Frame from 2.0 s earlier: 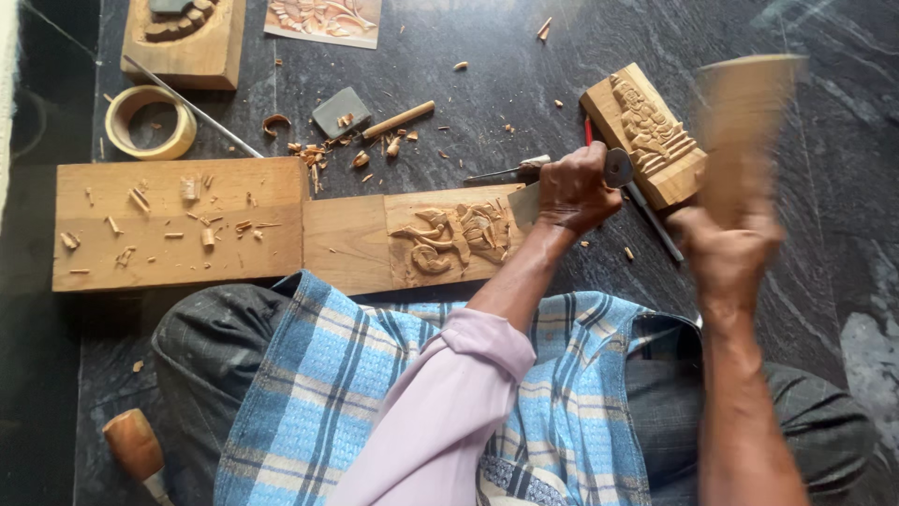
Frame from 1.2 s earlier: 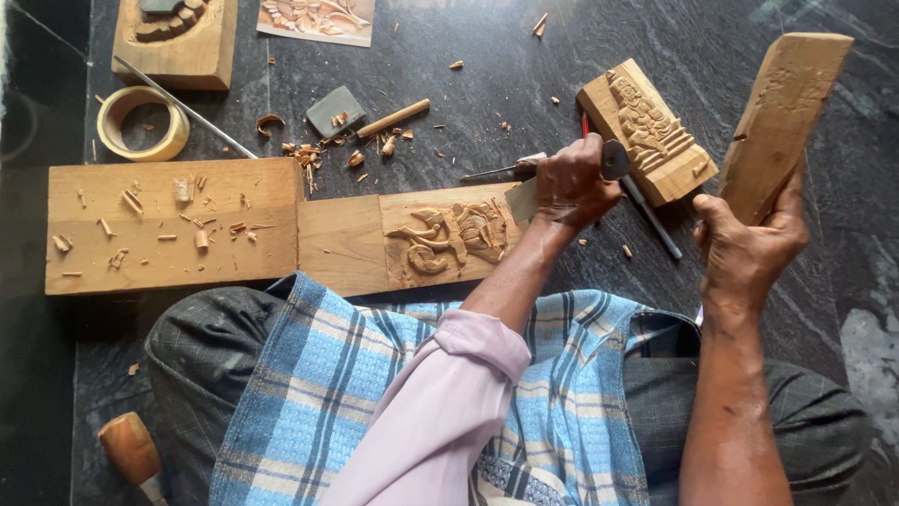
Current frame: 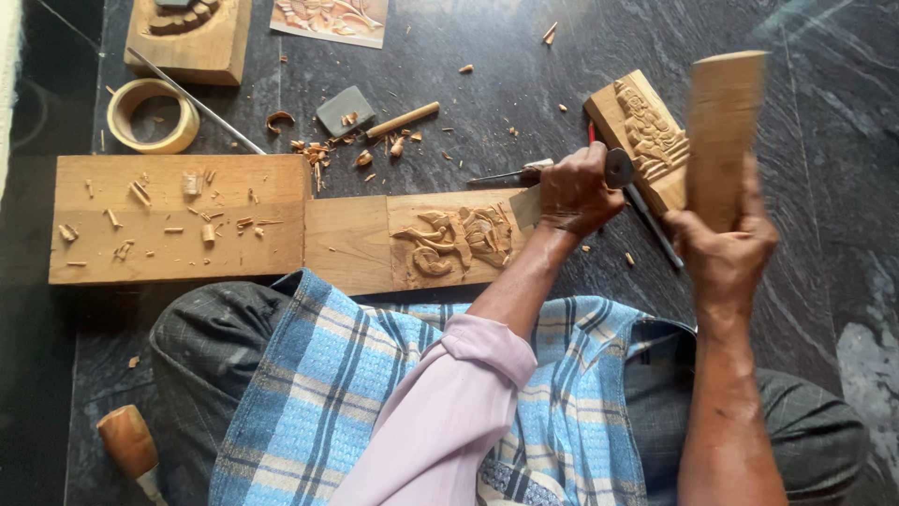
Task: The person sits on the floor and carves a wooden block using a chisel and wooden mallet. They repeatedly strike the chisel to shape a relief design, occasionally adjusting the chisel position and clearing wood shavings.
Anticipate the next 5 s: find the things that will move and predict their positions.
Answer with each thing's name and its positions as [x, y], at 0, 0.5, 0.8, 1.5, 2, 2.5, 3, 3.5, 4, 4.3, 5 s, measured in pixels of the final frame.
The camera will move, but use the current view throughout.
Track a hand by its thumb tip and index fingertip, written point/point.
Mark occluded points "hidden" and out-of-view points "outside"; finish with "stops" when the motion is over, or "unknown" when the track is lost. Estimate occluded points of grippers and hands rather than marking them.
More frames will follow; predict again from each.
flat wooden mallet: [723, 143] [714, 149] [718, 147] [764, 137] [671, 150] [656, 165] [687, 170] [720, 195] [666, 250] [807, 256] [645, 303]
flat steel chisel blade: [530, 205] [529, 204] [531, 204] [526, 208] [522, 208] [524, 212] [532, 221] [533, 233] [525, 244] [526, 259] [519, 264]
left hand: [612, 165]/[603, 166] [609, 171]/[601, 163] [606, 168]/[600, 161] [605, 163]/[596, 164] [597, 169]/[590, 165] [600, 179]/[596, 170] [606, 190]/[603, 187] [610, 233]/[608, 225] [599, 242]/[598, 236] [605, 268]/[606, 255] [591, 286]/[593, 274]
right hand: [666, 215]/[730, 151] [673, 229]/[718, 161] [668, 221]/[715, 154] [695, 203]/[770, 148] [658, 221]/[699, 157] [656, 233]/[697, 159] [658, 238]/[707, 169] [674, 260]/[747, 201] [640, 307]/[710, 255] [713, 299]/[749, 291] [597, 355]/[669, 315]

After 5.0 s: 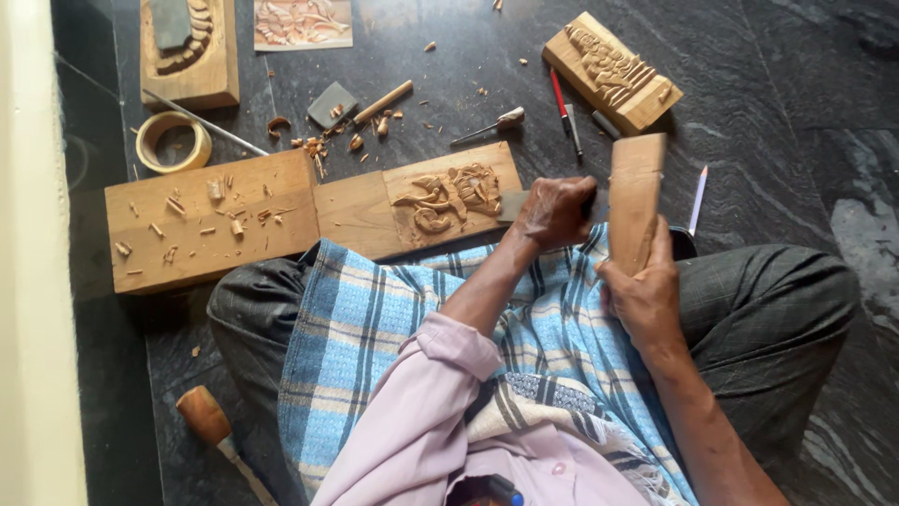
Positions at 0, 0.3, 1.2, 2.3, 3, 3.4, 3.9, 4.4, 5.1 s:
flat wooden mallet: [634, 205] [598, 204] [558, 213] stops
flat steel chisel blade: [515, 207] [537, 122] [664, 119] [674, 82] [711, 70] [755, 47] [751, 48] [745, 58] [696, 78]
wooden plank with floral relief: [420, 202] [420, 202] [424, 196] [423, 183] [437, 171] [439, 82] [431, 143] [422, 160] [416, 178]
left hand: [585, 210]/[584, 198] [507, 97]/[523, 98] [417, 220]/[388, 128] [406, 155]/[386, 171] [437, 165]/[426, 145] [438, 90]/[423, 79] [436, 153]/[420, 132] [440, 206]/[424, 165] [431, 233]/[440, 132]
right hand: [600, 261]/[658, 212] [584, 253]/[612, 207] [595, 163]/[588, 158] [596, 158]/[594, 154] [601, 153]/[598, 147] [629, 133]/[626, 126] [628, 134]/[627, 128] [624, 138]/[624, 131] [595, 142]/[593, 140]

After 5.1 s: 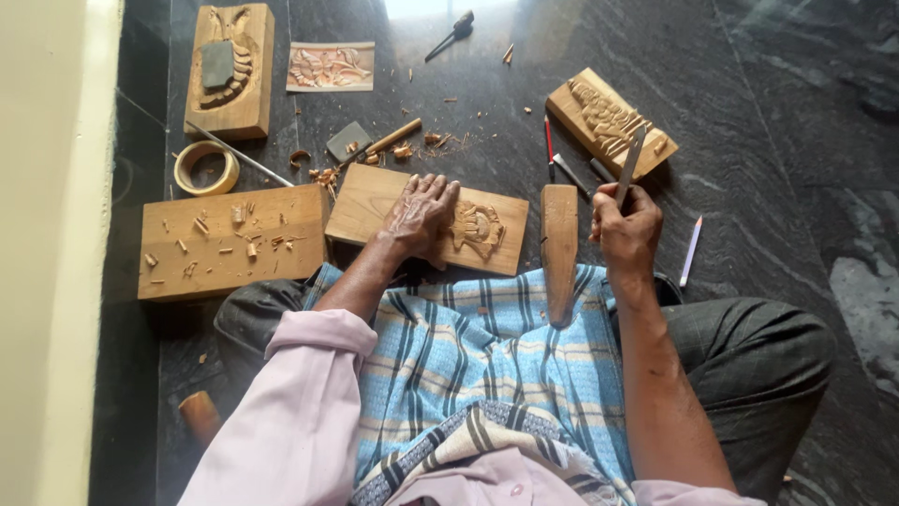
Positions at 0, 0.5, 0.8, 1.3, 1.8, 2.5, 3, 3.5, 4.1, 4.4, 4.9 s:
flat wooden mallet: [559, 250] [559, 250] [559, 250] [559, 250] [559, 250] [559, 250] [588, 292] [604, 245] [664, 196] [652, 198] [647, 149]
flat steel chisel blade: [628, 170] [574, 180] [520, 149] [480, 182] [513, 196] stops
wooden plank with floral relief: [427, 219] [427, 216] [432, 239] stops
chisel with round wooden handle: [202, 419] [202, 419] [202, 419] [202, 419] [202, 419] [202, 419] [212, 440] [231, 264] [449, 155] [450, 168] [475, 192]
left hand: [439, 273]/[453, 176] [443, 273]/[448, 177] [485, 307]/[478, 278] [469, 275]/[468, 261] [199, 419]/[196, 407] [310, 364]/[278, 344] [240, 450]/[199, 445] [283, 256]/[241, 211] [487, 146]/[480, 137] [485, 161]/[478, 154] [512, 184]/[506, 180]
right hand: [600, 194]/[599, 192] [573, 202]/[578, 195] [525, 176]/[545, 155] [513, 200]/[536, 171] [560, 257]/[575, 241] [654, 343]/[660, 337] [576, 322]/[619, 299] [613, 251]/[603, 256] [637, 228]/[638, 231] [624, 235]/[634, 224] [621, 222]/[668, 171]

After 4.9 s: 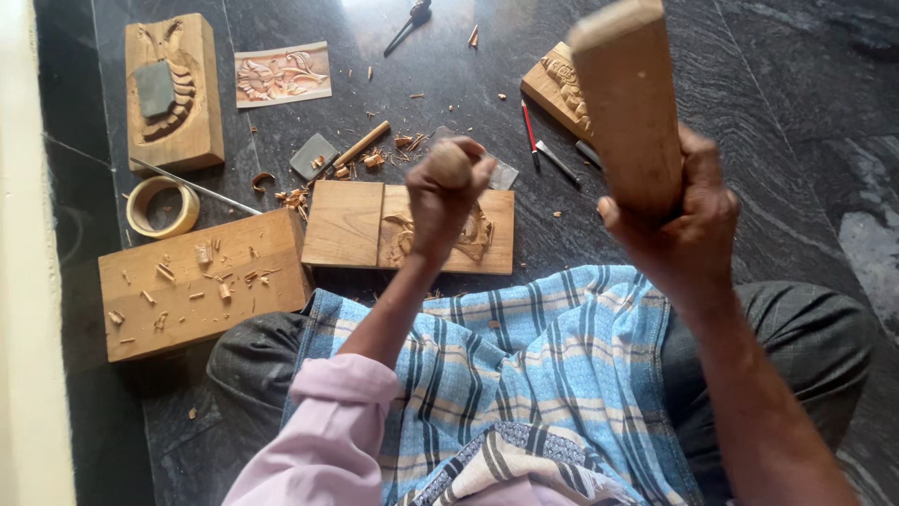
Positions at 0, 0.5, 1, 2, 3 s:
flat wooden mallet: [632, 112] [543, 161] [578, 160] [537, 173] [633, 130]
chisel with round wooden handle: [452, 174] [464, 179] [438, 162] [494, 201] [438, 163]
left hand: [491, 162]/[484, 158] [495, 167]/[486, 187] [479, 153]/[470, 141] [527, 198]/[516, 190] [483, 149]/[475, 146]
right hand: [611, 193]/[657, 134] [569, 206]/[594, 137] [590, 214]/[631, 142] [571, 213]/[578, 147] [608, 199]/[669, 123]

